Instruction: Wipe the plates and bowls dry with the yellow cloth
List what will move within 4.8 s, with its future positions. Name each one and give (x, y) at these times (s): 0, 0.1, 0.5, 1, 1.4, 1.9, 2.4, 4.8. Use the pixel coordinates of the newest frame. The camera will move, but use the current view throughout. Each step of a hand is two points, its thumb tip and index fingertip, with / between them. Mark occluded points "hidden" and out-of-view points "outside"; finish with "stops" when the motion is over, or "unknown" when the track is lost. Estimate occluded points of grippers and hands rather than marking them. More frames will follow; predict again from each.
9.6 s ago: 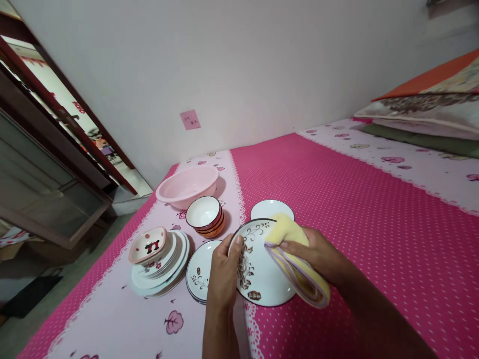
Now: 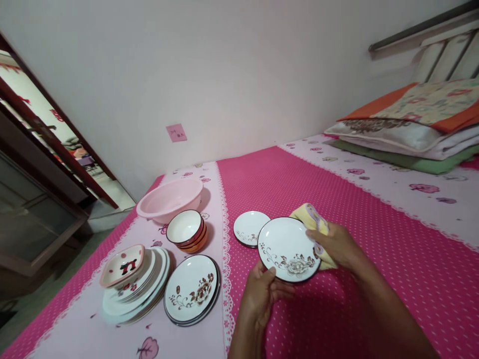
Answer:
yellow cloth: hidden (313, 229) (313, 223) (323, 215) (323, 215) (321, 215) (318, 216) (272, 299)
white floral plate with dark rim: (289, 249) (284, 247) (257, 239) (255, 235) (251, 229) stops
left hand: (281, 264)/(277, 263) (276, 261)/(272, 261) (256, 252)/(251, 254) (253, 245)/(249, 251) (251, 247)/(252, 248) (251, 247)/(254, 249) (257, 243)/(255, 245) unknown

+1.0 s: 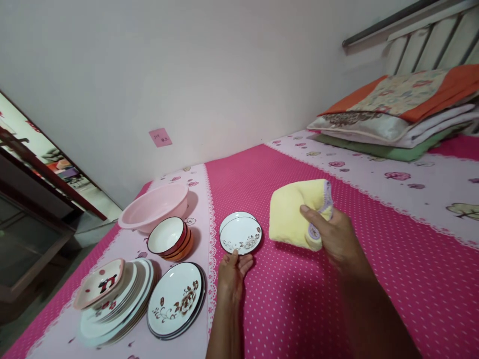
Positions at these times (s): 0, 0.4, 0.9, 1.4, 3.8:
yellow cloth: (299, 213) (298, 213) (296, 213) (292, 215) (258, 301)
right hand: (299, 206)/(300, 208) (296, 207)/(299, 210) (296, 207)/(299, 211) (291, 208)/(292, 209) (261, 291)/(257, 284)

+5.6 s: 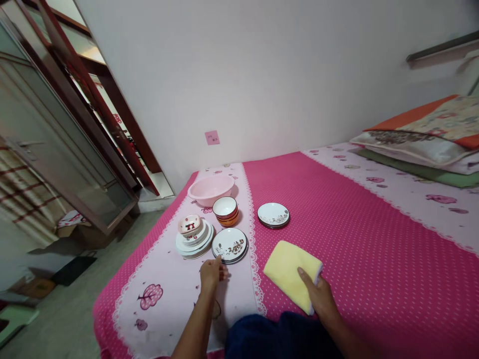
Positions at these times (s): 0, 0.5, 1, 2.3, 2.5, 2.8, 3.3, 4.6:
yellow cloth: (292, 273) (292, 274) (291, 273) (281, 253) (284, 266) (269, 265) (294, 255) (269, 265)
white floral plate with dark rim: (229, 243) (228, 246) (225, 252) (274, 261) stops
left hand: (223, 252)/(222, 264) (220, 251)/(217, 255) (217, 259)/(219, 259) (256, 256)/(261, 255) (256, 257)/(261, 256) (261, 258)/(262, 253) (257, 256)/(262, 255) (263, 257)/(265, 254)
right hand: (296, 269)/(296, 269) (296, 270)/(296, 272) (296, 268)/(295, 270) (295, 266)/(283, 251) (296, 282)/(281, 271) (279, 279)/(263, 269) (292, 266)/(282, 259) (274, 279)/(262, 268)

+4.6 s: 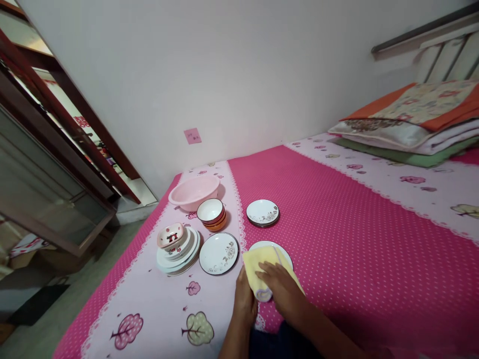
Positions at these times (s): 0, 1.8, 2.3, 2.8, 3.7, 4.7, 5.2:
yellow cloth: (263, 269) (270, 253) (337, 292) (332, 304) (349, 343) (319, 242) (298, 246)
white floral plate with dark rim: (269, 263) (267, 261) (269, 263) (267, 266) (267, 264) (262, 252) (265, 251)
left hand: (256, 263)/(258, 259) (251, 261)/(255, 256) (249, 262)/(255, 258) (262, 288)/(254, 270) (264, 292)/(261, 269) (250, 249)/(250, 242) (264, 264)/(256, 237)
right hand: (270, 284)/(255, 274) (268, 266)/(260, 257) (339, 290)/(328, 277) (340, 306)/(329, 296) (362, 350)/(347, 330) (320, 242)/(319, 237) (292, 254)/(292, 243)

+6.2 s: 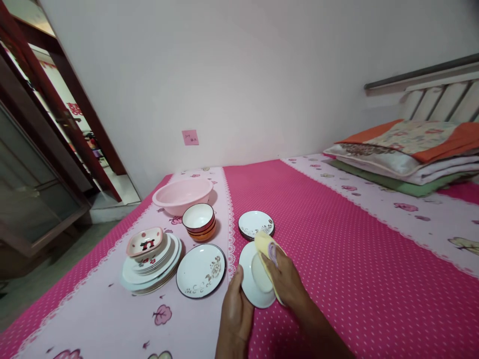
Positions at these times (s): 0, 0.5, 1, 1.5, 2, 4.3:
yellow cloth: (269, 257) (250, 288) (277, 266) (246, 273) (258, 275) (263, 276)
white floral plate with dark rim: (258, 274) (254, 277) (249, 275) (253, 280) (243, 268) (276, 282)
left hand: (242, 265)/(248, 256) (230, 265)/(253, 261) (230, 267)/(231, 259) (234, 270)/(238, 264) (219, 267)/(236, 254) (253, 281)/(257, 277)
right hand: (263, 253)/(260, 240) (253, 314)/(249, 320) (275, 260)/(272, 268) (243, 297)/(228, 281) (259, 299)/(244, 285) (263, 291)/(254, 295)

